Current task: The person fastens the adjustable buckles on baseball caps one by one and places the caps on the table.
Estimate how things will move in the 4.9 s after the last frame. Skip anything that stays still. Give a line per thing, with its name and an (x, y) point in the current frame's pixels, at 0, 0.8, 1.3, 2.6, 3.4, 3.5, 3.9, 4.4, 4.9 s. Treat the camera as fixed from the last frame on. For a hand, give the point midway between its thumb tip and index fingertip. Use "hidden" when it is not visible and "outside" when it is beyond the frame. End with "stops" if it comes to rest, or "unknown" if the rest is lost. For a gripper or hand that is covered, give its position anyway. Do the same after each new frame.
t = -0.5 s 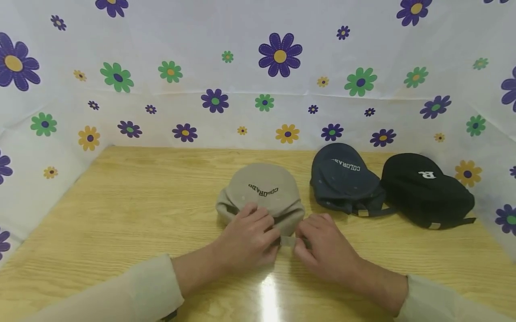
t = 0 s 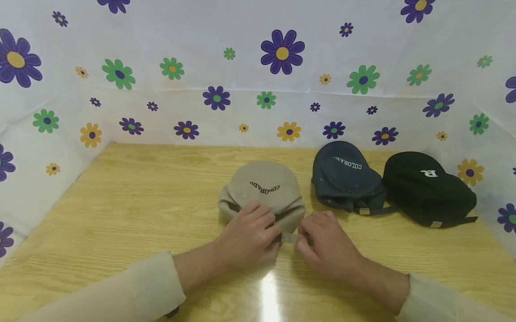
right hand: (293, 233) (296, 234) (297, 233) (286, 231) (276, 234) (277, 235) (280, 235) stops

